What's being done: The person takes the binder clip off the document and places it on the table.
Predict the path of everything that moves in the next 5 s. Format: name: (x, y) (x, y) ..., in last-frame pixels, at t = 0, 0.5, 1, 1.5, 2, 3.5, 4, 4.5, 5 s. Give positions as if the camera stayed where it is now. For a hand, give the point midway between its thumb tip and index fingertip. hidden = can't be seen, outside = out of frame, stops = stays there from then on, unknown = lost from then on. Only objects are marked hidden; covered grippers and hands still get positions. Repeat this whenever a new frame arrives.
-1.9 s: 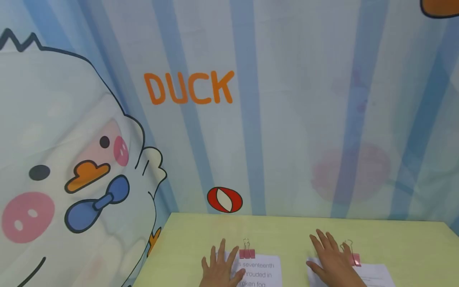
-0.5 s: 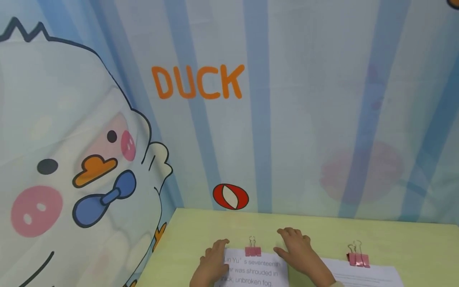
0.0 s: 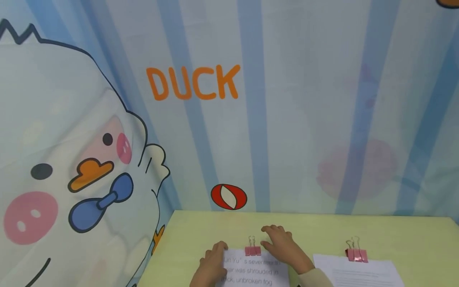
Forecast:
pink binder clip: (253, 250) (253, 250) (253, 250) (253, 250) (253, 250) (253, 246) (251, 243) (249, 240) (250, 237)
right hand: (258, 229) (252, 229) (249, 234) (245, 233) (246, 235) (247, 231) (246, 228) (242, 225) (242, 220)

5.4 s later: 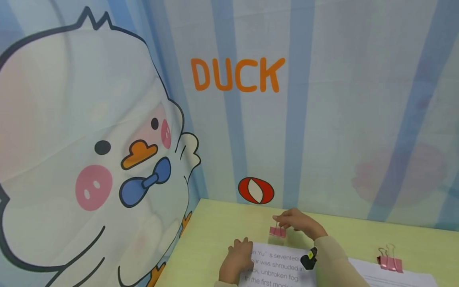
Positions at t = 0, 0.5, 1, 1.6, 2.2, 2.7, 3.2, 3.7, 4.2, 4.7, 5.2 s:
pink binder clip: (278, 231) (283, 231) (294, 233) (305, 240) (320, 249) (327, 256) (328, 262) (328, 267) (328, 270) stops
right hand: (271, 214) (276, 214) (286, 215) (297, 220) (311, 228) (318, 233) (317, 239) (316, 245) stops

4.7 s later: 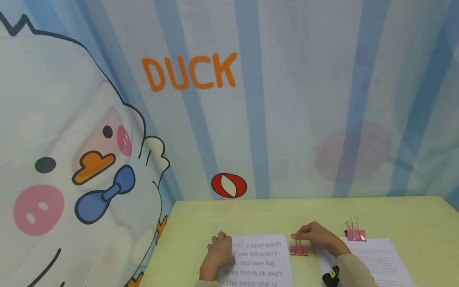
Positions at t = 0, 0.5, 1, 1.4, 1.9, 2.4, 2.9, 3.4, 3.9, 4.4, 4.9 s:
left hand: (232, 243) (233, 243) (231, 243) (231, 241) (231, 240) (235, 237) (242, 229) (256, 221) (272, 217) (293, 221) (308, 229)
right hand: (288, 230) (288, 229) (288, 228) (289, 226) (288, 225) (290, 222) (297, 215) (305, 212) (314, 207) (329, 207) (342, 208)

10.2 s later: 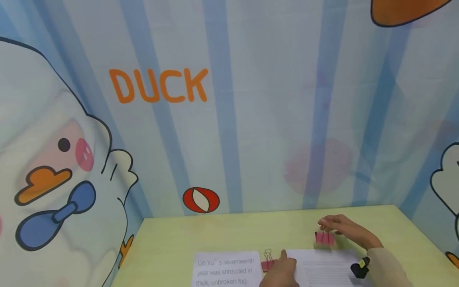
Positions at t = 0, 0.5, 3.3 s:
pink binder clip: (324, 238) (340, 239) (384, 279)
right hand: (312, 216) (325, 216) unknown

